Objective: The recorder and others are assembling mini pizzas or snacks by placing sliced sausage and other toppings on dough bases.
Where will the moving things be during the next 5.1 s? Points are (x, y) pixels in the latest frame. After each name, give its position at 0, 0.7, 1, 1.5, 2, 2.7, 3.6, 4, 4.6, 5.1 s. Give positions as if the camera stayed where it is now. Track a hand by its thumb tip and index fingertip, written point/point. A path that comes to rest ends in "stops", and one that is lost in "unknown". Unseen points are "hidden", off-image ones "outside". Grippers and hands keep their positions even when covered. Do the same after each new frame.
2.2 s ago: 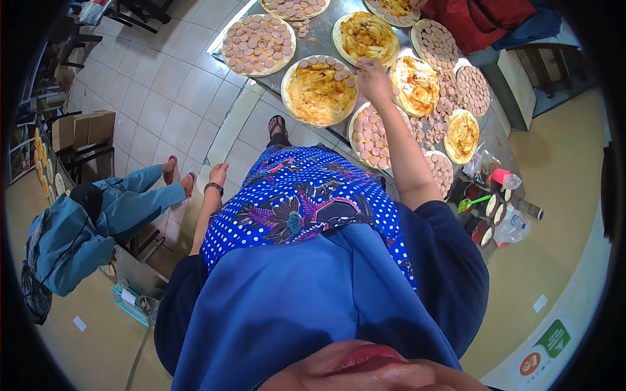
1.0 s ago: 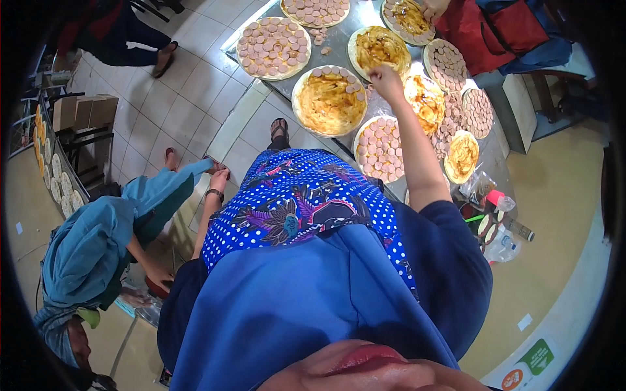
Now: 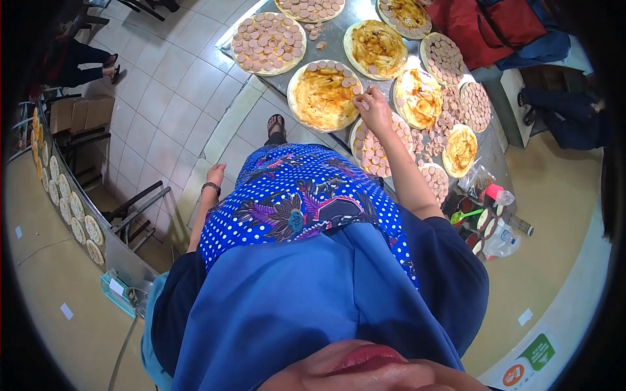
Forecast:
round pink sausage slice: hidden hidden hidden (448, 140) (358, 99) stops
left hand: (225, 163)/(223, 165) (230, 157)/(228, 158) (234, 151)/(233, 153) (235, 152)/(233, 154) (234, 155)/(232, 156) (237, 151)/(235, 152) (234, 155)/(232, 157) (236, 153)/(235, 155) (228, 157)/(227, 160) (235, 162)/(233, 164)
right hand: (360, 103)/(360, 100) (365, 114)/(357, 102) (432, 131)/(432, 128) (442, 138)/(446, 136) (354, 108)/(357, 106) (360, 119)/(363, 110) (410, 127)/(416, 126) (340, 119)/(341, 116) (443, 128)/(446, 126) (373, 124)/(374, 120)

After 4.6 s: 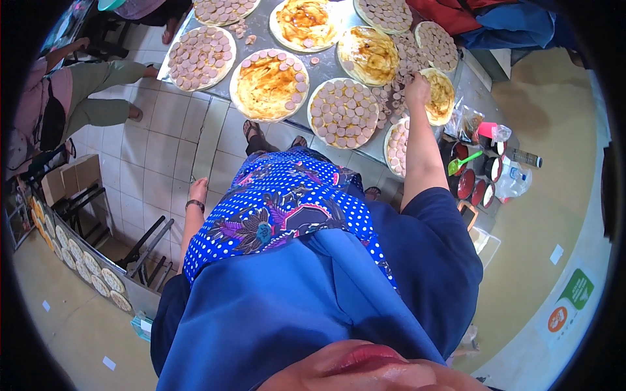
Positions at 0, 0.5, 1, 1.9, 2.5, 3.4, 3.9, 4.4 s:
round pink sausage slice: hidden (326, 96) (284, 107) (281, 111) stops
left hand: (207, 176)/(207, 179) (215, 178)/(215, 180) (218, 180)/(217, 181) (213, 175)/(214, 176) (212, 178)/(212, 180) (220, 185)/(220, 187) (212, 180)/(213, 181) (221, 161)/(221, 159)
right hand: (412, 78)/(414, 75) (328, 98)/(328, 94) (284, 111)/(283, 106) (406, 81)/(406, 78) (409, 75)/(414, 76) (265, 106)/(265, 102) (406, 63)/(410, 58) (373, 61)/(373, 59)

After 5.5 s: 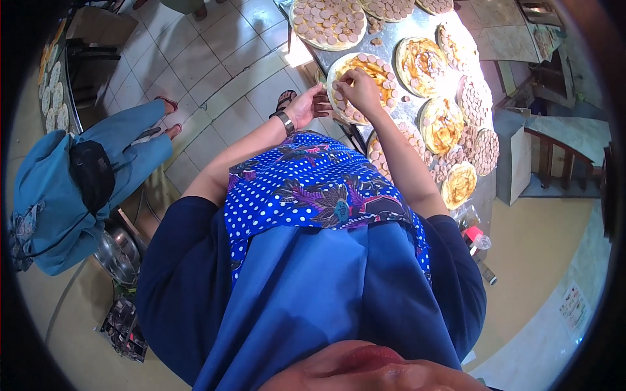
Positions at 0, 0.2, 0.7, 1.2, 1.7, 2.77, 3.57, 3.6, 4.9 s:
left hand: (319, 83)/(331, 95) (329, 85)/(336, 94) (322, 82)/(328, 90) (319, 72)/(332, 87) (320, 81)/(323, 89) (273, 110)/(270, 111) (243, 132)/(241, 133) (244, 132)/(242, 133) (247, 127)/(245, 128)
right hand: (339, 86)/(344, 83) (343, 96)/(347, 93) (456, 144)/(458, 142) (455, 145)/(459, 144) (380, 97)/(382, 92) (438, 107)/(440, 105) (463, 149)/(464, 154) (463, 149)/(464, 155) (454, 152)/(456, 151)

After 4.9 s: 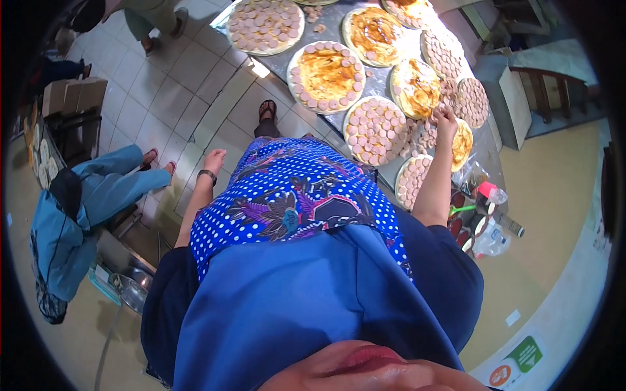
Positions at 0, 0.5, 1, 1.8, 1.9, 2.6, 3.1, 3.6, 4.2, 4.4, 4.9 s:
left hand: (225, 150)/(225, 151) (227, 155)/(227, 155) (228, 165)/(228, 167) (225, 157)/(225, 158) (226, 155)/(226, 155) (220, 145)/(219, 146) (221, 148)/(220, 150) (235, 138)/(233, 139) (239, 142)/(237, 144) (240, 135)/(238, 137) (240, 117)/(238, 117)
right hand: (435, 110)/(438, 108) (307, 63)/(308, 57) (307, 54)/(310, 51) (307, 76)/(300, 71) (307, 82)/(299, 74) (435, 119)/(434, 114) (423, 139)/(425, 134) (431, 140)/(432, 136) (413, 127)/(413, 125) (422, 134)/(420, 131) (451, 151)/(447, 155)

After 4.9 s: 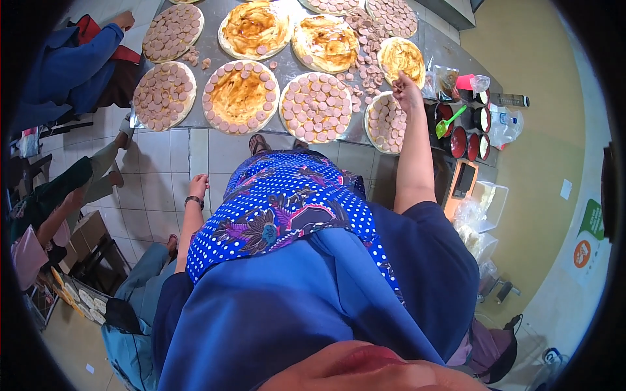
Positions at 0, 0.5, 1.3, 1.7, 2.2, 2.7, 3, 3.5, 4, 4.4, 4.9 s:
clear plastic bag: (441, 82) (441, 82) (441, 82) (441, 82) (441, 82) (441, 82) (435, 82) (433, 80) (426, 77) (430, 84) (432, 86)
left hand: (207, 174)/(207, 174) (232, 189)/(231, 190) (255, 197)/(253, 198) (256, 204)/(256, 204) (256, 201)/(254, 201) (254, 200)/(253, 200) (254, 195)/(253, 196) (255, 193)/(254, 194) (250, 198)/(249, 199) (253, 201)/(253, 203) (256, 195)/(255, 196)
right hand: (400, 75)/(398, 80) (375, 75)/(378, 75) (358, 81)/(359, 77) (371, 82)/(365, 74) (373, 73)/(371, 74) (412, 63)/(406, 59) (426, 65)/(425, 64) (425, 66)/(422, 64) (422, 53)/(419, 53) (430, 77)/(433, 74) (429, 77)/(428, 75)

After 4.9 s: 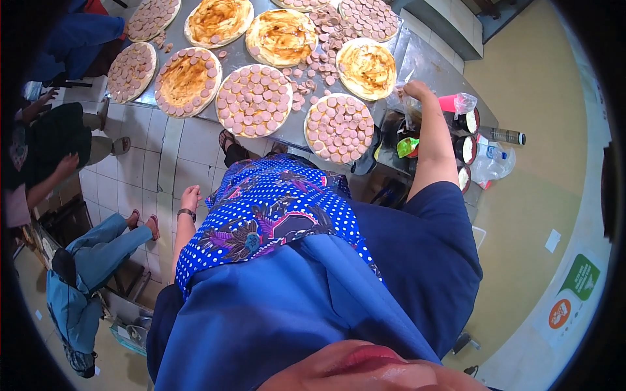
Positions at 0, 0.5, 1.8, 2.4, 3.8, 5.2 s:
left hand: (198, 185)/(198, 186) (200, 182)/(199, 184) (197, 196)/(198, 196) (193, 197)/(194, 198) (195, 194)/(195, 195) (186, 202)/(186, 202)
right hand: (404, 92)/(404, 90) (412, 98)/(411, 98) (340, 44)/(341, 40) (344, 40)/(340, 40) (334, 53)/(330, 49) (346, 37)/(348, 34)

